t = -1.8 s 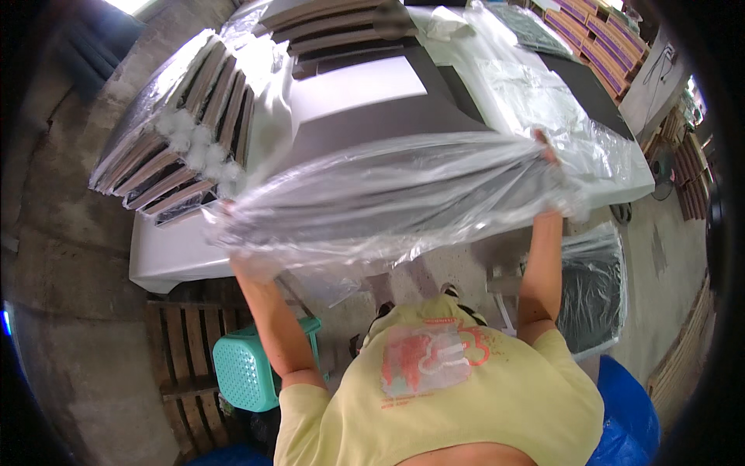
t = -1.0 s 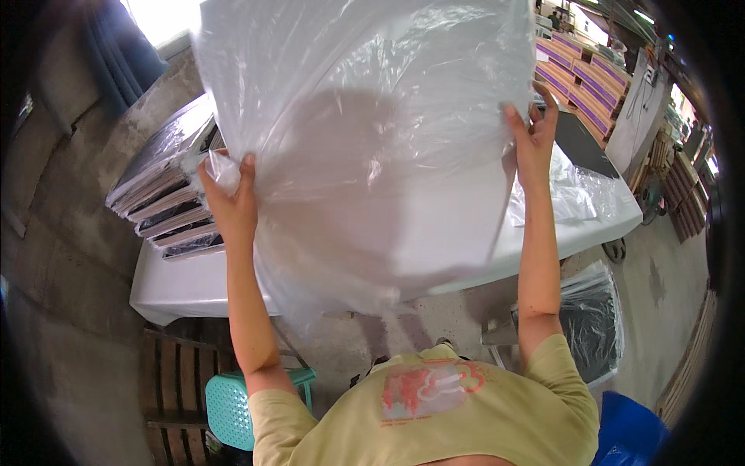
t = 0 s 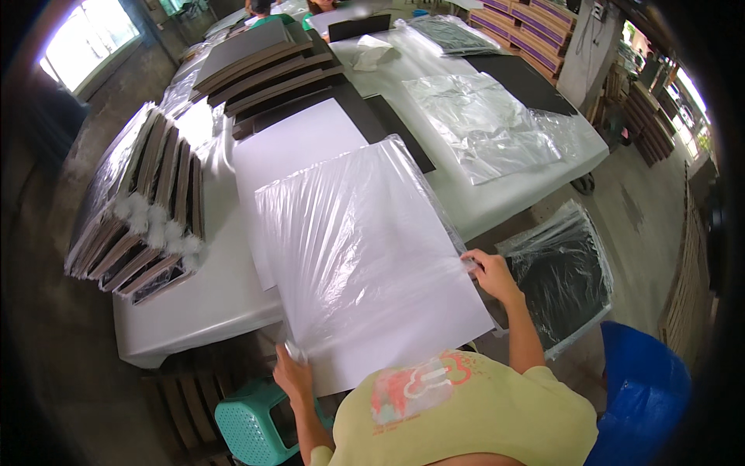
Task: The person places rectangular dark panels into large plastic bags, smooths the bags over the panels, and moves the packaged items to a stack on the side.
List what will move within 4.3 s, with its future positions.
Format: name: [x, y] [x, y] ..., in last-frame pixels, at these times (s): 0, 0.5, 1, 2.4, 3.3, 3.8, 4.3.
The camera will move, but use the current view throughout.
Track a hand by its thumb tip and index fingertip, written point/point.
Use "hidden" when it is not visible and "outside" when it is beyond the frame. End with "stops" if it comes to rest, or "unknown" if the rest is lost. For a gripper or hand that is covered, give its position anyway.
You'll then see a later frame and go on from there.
black-and-white rectangular panel: [367, 266] [364, 260] [367, 260] [557, 282] [553, 271] stops
clear plastic bag: [359, 233] [361, 246] [365, 242] [557, 282] [553, 271] stops
bunch of clear plastic bags: [293, 352] [286, 360] [288, 371] [360, 332] [401, 296] [368, 322] [329, 320]
left hand: [301, 355]/[285, 347] [301, 354]/[289, 348] [308, 367]/[295, 367] [356, 310]/[347, 314] [364, 275]/[377, 284] [347, 293]/[362, 300] [276, 301]/[308, 268]
right hand: [474, 268]/[467, 257] [450, 292]/[461, 248] [471, 290]/[475, 286] [552, 348]/[553, 347] [565, 311]/[576, 300] unknown

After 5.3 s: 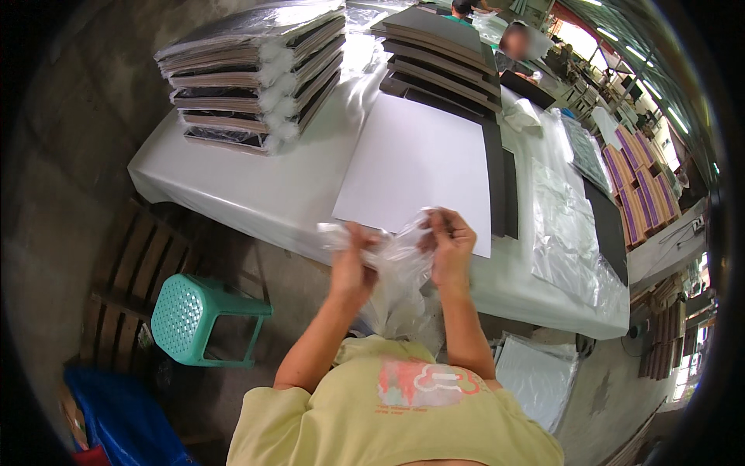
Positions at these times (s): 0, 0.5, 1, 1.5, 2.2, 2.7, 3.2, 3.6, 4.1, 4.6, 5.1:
black-and-white rectangular panel: [419, 169] [419, 169] [419, 169] [419, 169] [419, 169] [419, 169] [419, 169] [428, 175] [422, 209] [431, 204] [482, 149]
clear plastic bag: [407, 250] [425, 281] [473, 266] [548, 286] [581, 291] [465, 257] [422, 265] [426, 235] [412, 279] [427, 263] [524, 157]
bunch of clear plastic bags: [396, 297] [273, 300] [392, 277] [350, 223] [243, 206] [305, 300] [318, 301] [322, 269] [313, 292] [329, 291] [365, 240]
left hand: [347, 224]/[359, 234] [276, 240]/[264, 234] [437, 252]/[430, 247] [354, 208]/[372, 209] [378, 220]/[376, 210] [269, 233]/[269, 215] [311, 260]/[304, 241] [330, 224]/[332, 207] [318, 268]/[321, 260] [324, 248]/[325, 238] [280, 86]/[292, 73]
right hand: [440, 214]/[433, 213] [475, 257]/[484, 254] [477, 241]/[470, 246] [465, 342]/[454, 327] [551, 339]/[545, 283] [492, 353]/[473, 304] [486, 286]/[499, 261] [484, 268]/[494, 247] [484, 296]/[493, 289] [492, 275]/[496, 270] [618, 241]/[617, 219]

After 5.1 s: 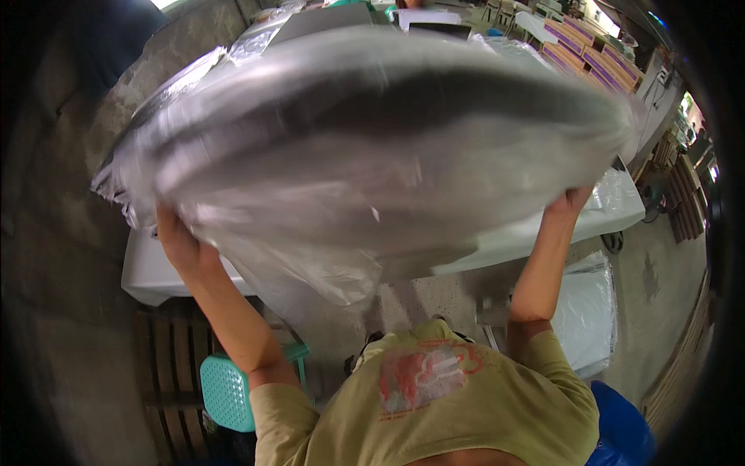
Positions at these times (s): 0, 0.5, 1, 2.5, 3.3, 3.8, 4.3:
black-and-white rectangular panel: [378, 134] [347, 51] [385, 242] [469, 232] [566, 318] stops
clear plastic bag: [378, 146] [340, 50] [372, 170] [469, 232] [566, 318] stops
bunch of clear plastic bags: [314, 277] [324, 257] [305, 322] [324, 343] [391, 305] [444, 293] [418, 285]
left hand: [171, 194]/[178, 171] [244, 152]/[238, 157] [307, 228]/[290, 223] [335, 337]/[331, 347] [416, 299]/[415, 299] [448, 261]/[454, 267] [420, 254]/[419, 257]
right hand: [579, 146]/[569, 120] [502, 103]/[504, 102] [458, 214]/[468, 202] [521, 308]/[526, 297] [555, 371]/[558, 378] [457, 300]/[467, 269] [441, 258]/[439, 264]

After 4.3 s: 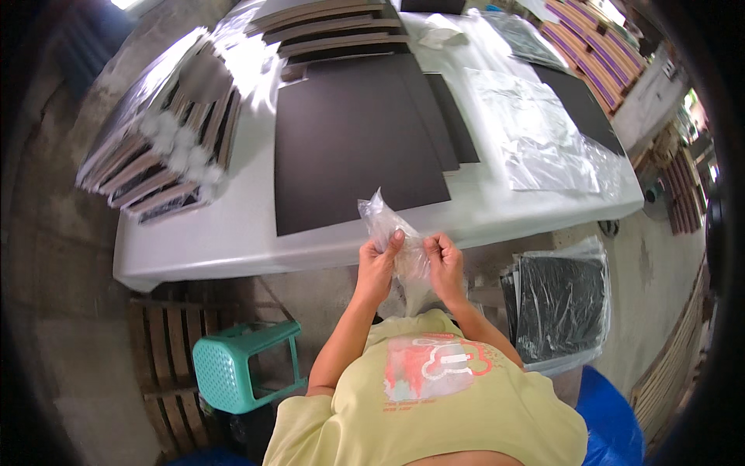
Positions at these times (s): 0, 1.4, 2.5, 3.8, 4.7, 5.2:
clear plastic bag: [410, 250] [369, 261] [420, 271] [361, 263] [357, 286] [369, 223]
bunch of clear plastic bags: [402, 268] [289, 296] [322, 338] [281, 354] [263, 313] [292, 294]
left hand: [403, 236]/[404, 237] [235, 259]/[228, 263] [324, 347]/[340, 294] [246, 313]/[254, 276] [253, 312]/[262, 286] [287, 234]/[280, 220]
right hand: [426, 240]/[424, 246] [417, 213]/[418, 190] [535, 165]/[523, 173] [501, 220]/[463, 209] [466, 267]/[458, 235] [444, 192]/[452, 181]

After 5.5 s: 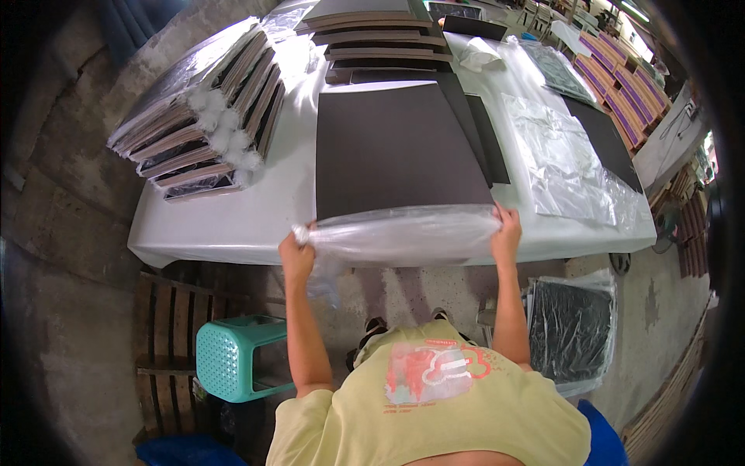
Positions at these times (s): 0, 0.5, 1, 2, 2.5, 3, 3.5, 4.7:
black-and-white rectangular panel: [398, 157] [398, 187] [425, 183] [430, 48] [453, 88] [428, 234] [420, 235] [553, 273]
clear plastic bag: [402, 235] [408, 268] [422, 258] [448, 22] [474, 27] [426, 180] [417, 230] [550, 273]
bunch of clear plastic bags: [322, 277] [333, 302] [338, 297] [354, 225] [322, 245] [318, 299] [299, 292] [364, 313]
left hand: [310, 244]/[309, 225] [319, 277]/[319, 270] [325, 257]/[323, 253] [271, 96]/[255, 93] [286, 128]/[282, 124] [327, 243]/[318, 229] [314, 333]/[306, 318] [371, 317]/[372, 315]
right hand: [497, 219]/[498, 203] [495, 252]/[499, 243] [499, 267]/[499, 256] [550, 117]/[553, 109] [548, 138]/[559, 122] [496, 229]/[504, 230] [516, 314]/[519, 308] [542, 375]/[547, 370]

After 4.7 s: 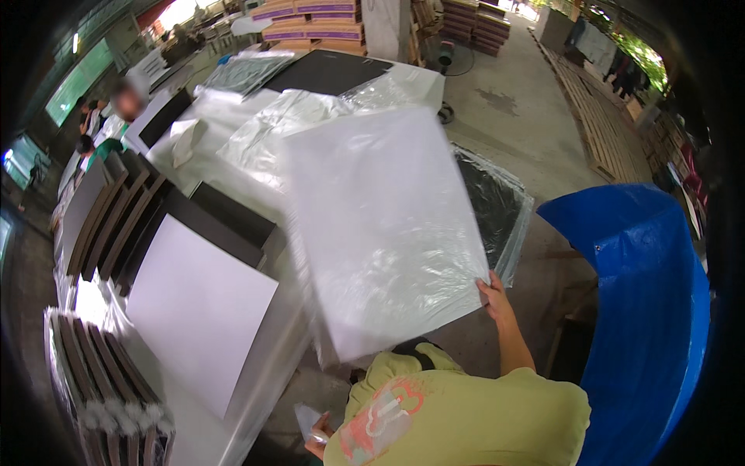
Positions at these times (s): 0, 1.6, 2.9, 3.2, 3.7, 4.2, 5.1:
black-and-white rectangular panel: [382, 231] [445, 245] stops
clear plastic bag: [382, 231] [445, 245] stops
clear plastic bag: hidden [278, 375] [288, 410] [266, 429] [296, 368] [264, 434] [264, 451]
bunch of clear plastic bags: [311, 422] [296, 390] outside [296, 440] [310, 423] [283, 464] outside
left hand: [316, 420]/[318, 414] [262, 381]/[264, 374] outside [262, 369]/[257, 368] [298, 408]/[295, 397] outside/[201, 463] outside
right hand: [477, 280]/[478, 270] [261, 356]/[270, 355] [267, 332]/[255, 315] [251, 352]/[255, 355] [267, 276]/[272, 291] [315, 305]/[294, 313] [303, 304]/[280, 314]

